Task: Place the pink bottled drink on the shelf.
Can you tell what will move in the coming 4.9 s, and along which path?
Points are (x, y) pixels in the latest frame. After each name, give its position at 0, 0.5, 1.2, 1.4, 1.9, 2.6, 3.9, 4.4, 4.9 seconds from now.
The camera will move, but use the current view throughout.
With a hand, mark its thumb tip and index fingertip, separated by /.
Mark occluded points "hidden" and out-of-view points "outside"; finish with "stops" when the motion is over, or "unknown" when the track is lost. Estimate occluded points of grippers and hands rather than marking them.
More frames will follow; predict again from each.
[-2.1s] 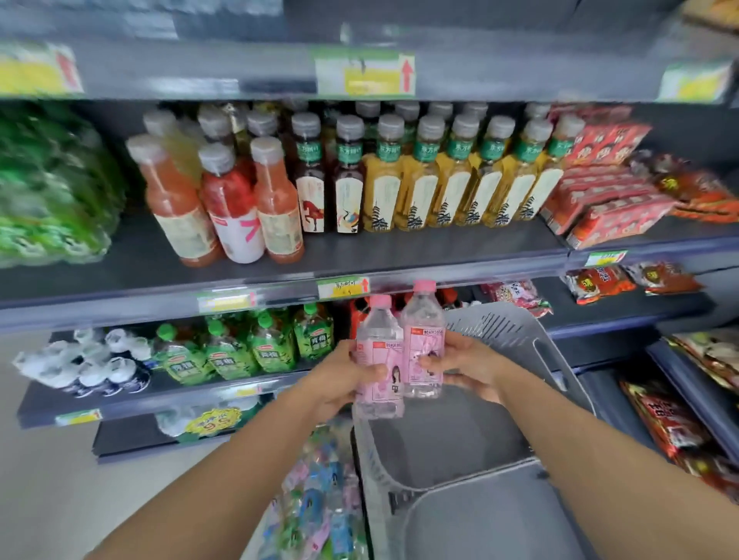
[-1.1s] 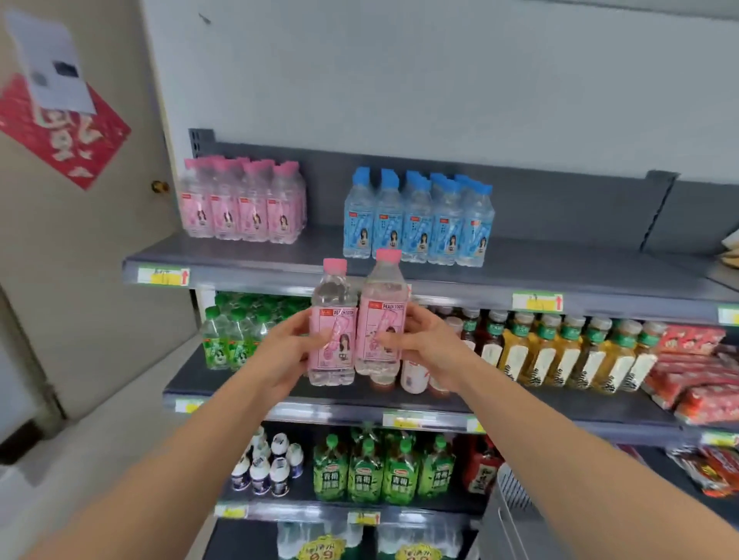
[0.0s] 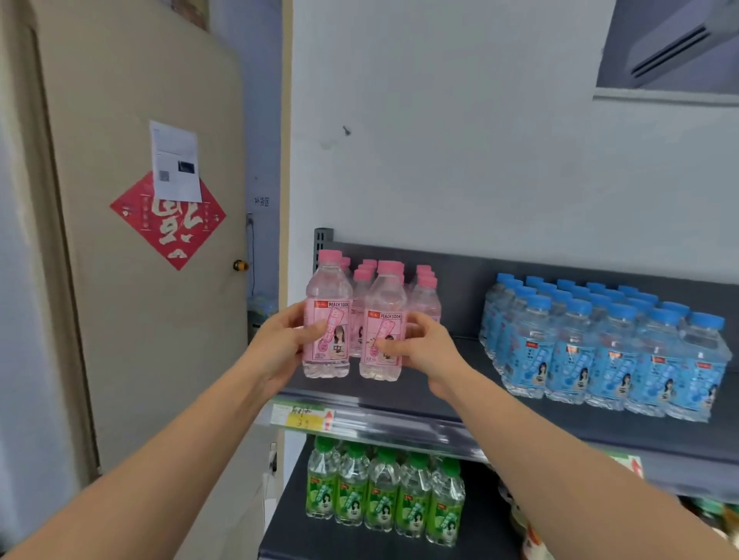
pink-label drink bottle: (328, 315) (269, 321) (285, 328) (301, 327) (357, 327) (353, 324) (375, 350) hidden hidden
pink-label drink bottle: (385, 322) (331, 330) (326, 320) (330, 297) (321, 320) (320, 320) (337, 348) hidden hidden
left hand: (326, 328)/(332, 307) (271, 334)/(269, 316) (288, 343)/(288, 322) (304, 341)/(304, 321) (324, 337)/(305, 312) (331, 346)/(326, 321) outside/(374, 549) outside outside
right hand: (376, 349)/(389, 323) (320, 354)/(337, 328) (312, 339)/(338, 328) (334, 305)/(333, 319) (350, 326)/(370, 312) (346, 347)/(368, 324) outside outside outside

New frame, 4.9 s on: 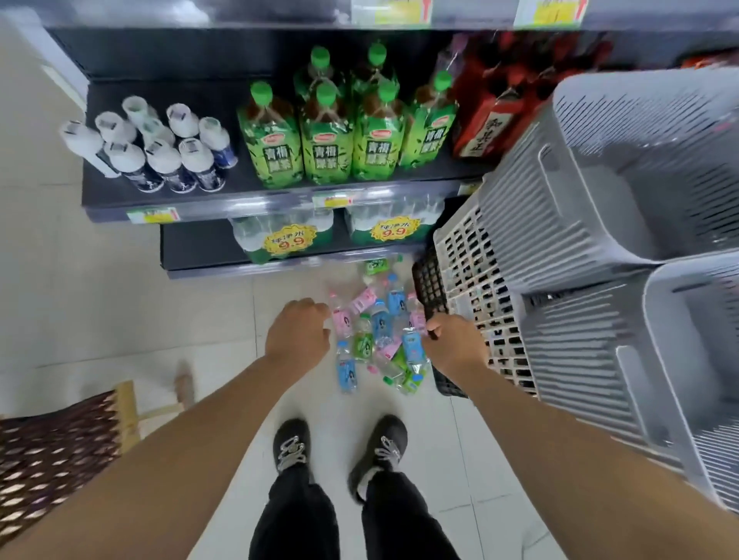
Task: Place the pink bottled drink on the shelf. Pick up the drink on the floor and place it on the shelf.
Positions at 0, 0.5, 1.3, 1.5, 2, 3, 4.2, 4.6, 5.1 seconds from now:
blue-label drink bottle: (382, 323) (382, 323) (383, 320) (386, 334) (365, 320) (245, 173) hidden hidden hidden
blue-label drink bottle: (412, 346) (412, 346) (410, 347) (408, 344) (390, 331) (328, 151) hidden hidden hidden
left hand: (326, 321)/(327, 309) (360, 340)/(362, 336) (393, 328)/(378, 329) (392, 334)/(382, 335) (371, 333)/(373, 328) (261, 177)/(252, 166) unknown
right hand: (427, 336)/(424, 329) (411, 354)/(417, 348) (399, 340)/(426, 323) (398, 335)/(418, 323) (383, 314)/(402, 314) (343, 227)/(327, 186) unknown

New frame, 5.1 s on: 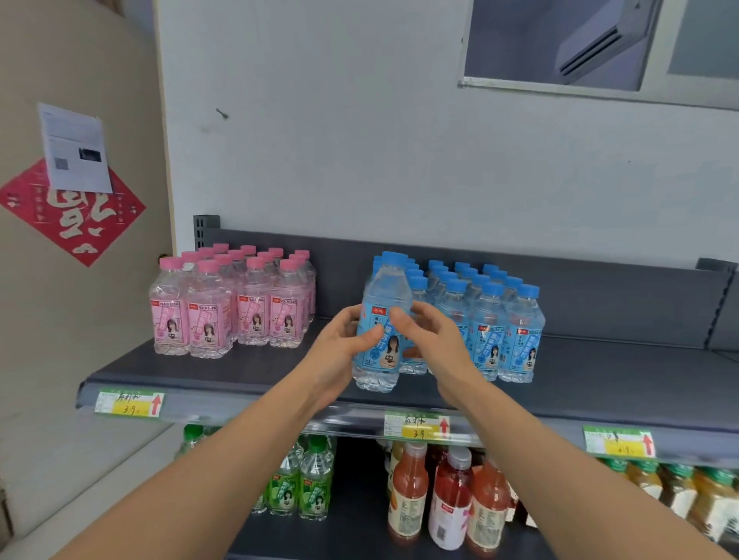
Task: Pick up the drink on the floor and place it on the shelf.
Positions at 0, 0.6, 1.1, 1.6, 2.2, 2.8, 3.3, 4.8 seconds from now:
blue-label drink bottle: (382, 323) (427, 341) (417, 341) stops
blue-label drink bottle: (413, 335) (378, 337) stops
left hand: (382, 331)/(381, 314) (386, 362)/(373, 317) (386, 358)/(374, 327) (379, 376)/(357, 337) outside outside outside outside
right hand: (390, 309)/(391, 305) (420, 329)/(441, 319) (409, 346)/(428, 324) (447, 384)/(453, 377) outside outside outside outside

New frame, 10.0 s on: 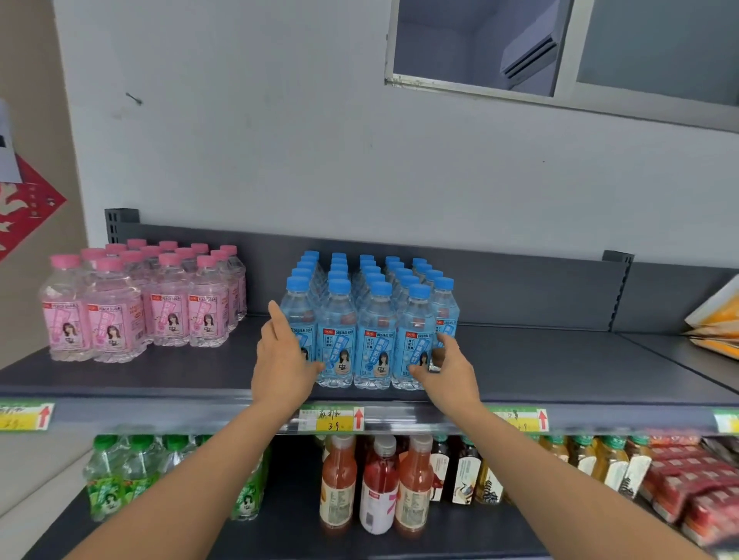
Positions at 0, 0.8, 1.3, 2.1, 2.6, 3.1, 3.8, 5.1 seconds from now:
left hand: (325, 360)/(268, 300) outside outside outside outside outside outside outside
right hand: (409, 363)/(433, 333) outside outside outside outside outside outside outside/(189, 503)

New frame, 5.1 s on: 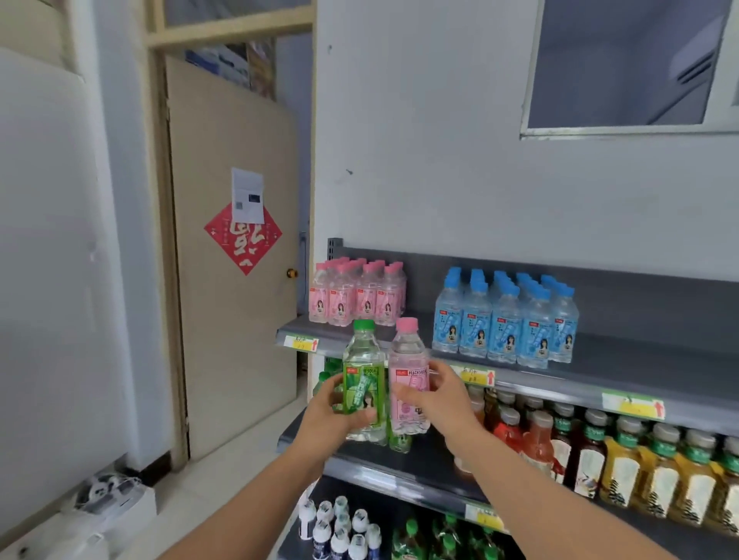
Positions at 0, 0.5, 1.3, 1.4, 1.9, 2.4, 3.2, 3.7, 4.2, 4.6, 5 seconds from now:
green-label drink bottle: (364, 382) (327, 314) (322, 289) (320, 289) (319, 293) (335, 313) (324, 399) (312, 397) (309, 401) (310, 401) (315, 406)
pink-label drink bottle: (408, 378) (369, 308) (363, 303) (362, 302) (362, 300) stops
left hand: (378, 416)/(354, 377) (337, 338)/(322, 312) (329, 309)/(319, 288) (327, 308)/(318, 288) (327, 314)/(319, 290) (343, 339)/(332, 308) (317, 418)/(326, 402) (300, 416)/(319, 395) (299, 415)/(315, 401) (294, 419)/(300, 422) (340, 495)/(345, 492)
right hand: (391, 391)/(412, 365) (354, 315)/(375, 301) (348, 304)/(368, 298) (347, 303)/(367, 298) (350, 293)/(375, 293) (330, 314)/(345, 304) (320, 411)/(335, 392) (310, 412)/(322, 397) (307, 413)/(325, 402) (325, 425)/(333, 417) (381, 511)/(385, 509)

